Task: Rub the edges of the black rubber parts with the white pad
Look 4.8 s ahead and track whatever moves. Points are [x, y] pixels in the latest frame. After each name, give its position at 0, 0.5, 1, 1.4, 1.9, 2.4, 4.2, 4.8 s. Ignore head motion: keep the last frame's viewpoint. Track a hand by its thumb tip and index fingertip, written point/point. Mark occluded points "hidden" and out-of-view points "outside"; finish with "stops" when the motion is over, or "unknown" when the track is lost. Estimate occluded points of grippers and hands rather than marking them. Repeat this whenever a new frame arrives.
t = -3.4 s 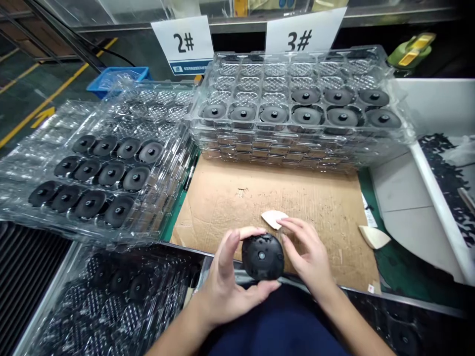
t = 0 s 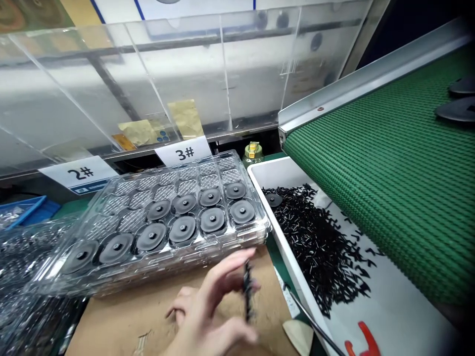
black rubber part: [248, 292] outside outside outside outside outside hidden outside

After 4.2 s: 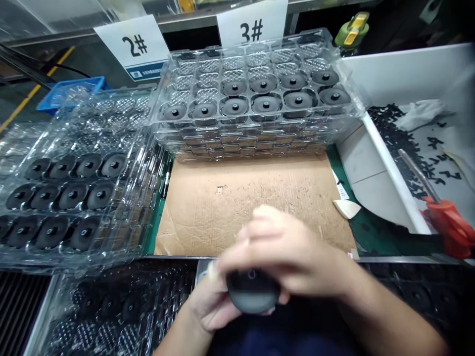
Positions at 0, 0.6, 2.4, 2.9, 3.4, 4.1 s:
black rubber part: hidden [235, 257] hidden [211, 235] [215, 235] [202, 236]
white wedge-shaped pad: [213, 271] [260, 220] [194, 243] [223, 223] [206, 207] [256, 206]
right hand: [251, 258]/[228, 262] [263, 226]/[251, 215] [223, 263]/[195, 246] [241, 229]/[221, 223] [227, 212]/[206, 208] [255, 216]/[249, 205]

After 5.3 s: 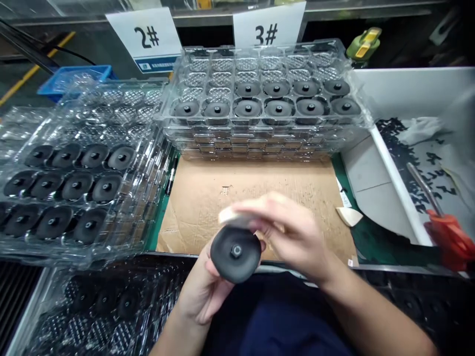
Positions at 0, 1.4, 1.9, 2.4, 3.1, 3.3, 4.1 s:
black rubber part: [235, 252] [229, 248] [231, 241] [219, 249] [227, 244] [226, 242] [226, 238]
white wedge-shaped pad: [233, 216] [257, 211] [262, 215] [226, 271] [266, 203] [264, 211] [257, 238]
left hand: [211, 263]/[236, 225] [217, 259]/[228, 222] [215, 252]/[222, 219] [210, 261]/[219, 222] [203, 247]/[226, 217] [203, 245]/[225, 216] [207, 240]/[224, 219]
right hand: [260, 222]/[238, 213] [265, 220]/[244, 211] [267, 234]/[252, 208] [241, 276]/[212, 260] [268, 208]/[259, 195] [264, 240]/[252, 231] [267, 233]/[254, 227]

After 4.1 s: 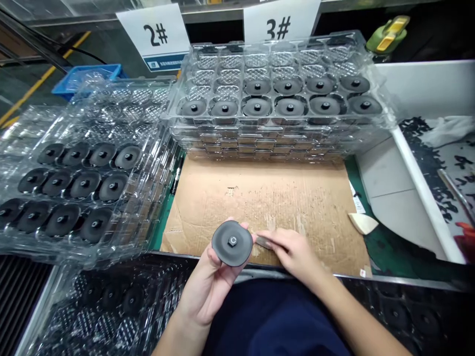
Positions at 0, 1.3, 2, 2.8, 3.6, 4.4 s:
black rubber part: [232, 243] [232, 269] [225, 249] [233, 281] [250, 292] [347, 319]
white wedge-shaped pad: [264, 242] [202, 241] [257, 208] stops
left hand: [213, 245]/[230, 222] [232, 259]/[238, 232] [216, 269]/[205, 213] [248, 302]/[205, 224] [265, 341]/[219, 237] [334, 348]/[334, 281]
right hand: [274, 237]/[260, 231] [229, 250]/[202, 244] [266, 233]/[254, 224] [249, 292]/[236, 271] [277, 309]/[270, 309] [358, 311]/[344, 306]

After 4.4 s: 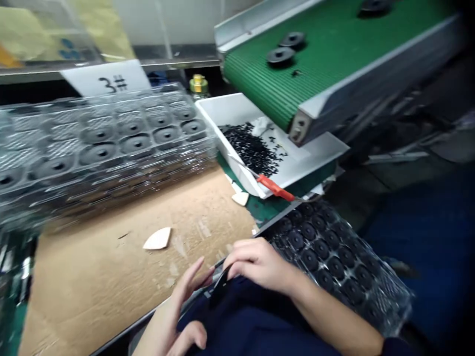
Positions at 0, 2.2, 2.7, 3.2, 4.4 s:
black rubber part: [281, 57] [281, 57] [271, 65] [126, 263] [101, 332]
white wedge-shaped pad: [158, 239] [158, 239] [158, 239] [158, 239] [151, 227]
right hand: [223, 272]/[222, 275] [258, 131]/[247, 128] [237, 70]/[260, 27] [103, 288]/[80, 241] [147, 236]/[149, 227]

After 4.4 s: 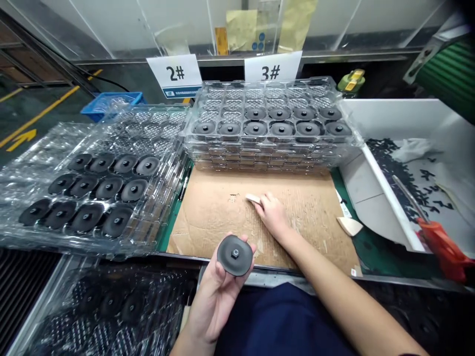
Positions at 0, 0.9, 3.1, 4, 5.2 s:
black rubber part: [235, 255] [255, 244] [269, 230] [273, 231] hidden
white wedge-shaped pad: [253, 199] [238, 252] [254, 254] [276, 220] [251, 226]
left hand: [218, 258]/[231, 237] [240, 254]/[240, 228] [264, 239]/[282, 240] [247, 238]/[264, 224] unknown
right hand: [253, 204]/[254, 198] [276, 243]/[253, 236] [281, 250]/[264, 252] [278, 224]/[270, 212] [283, 230]/[260, 227]

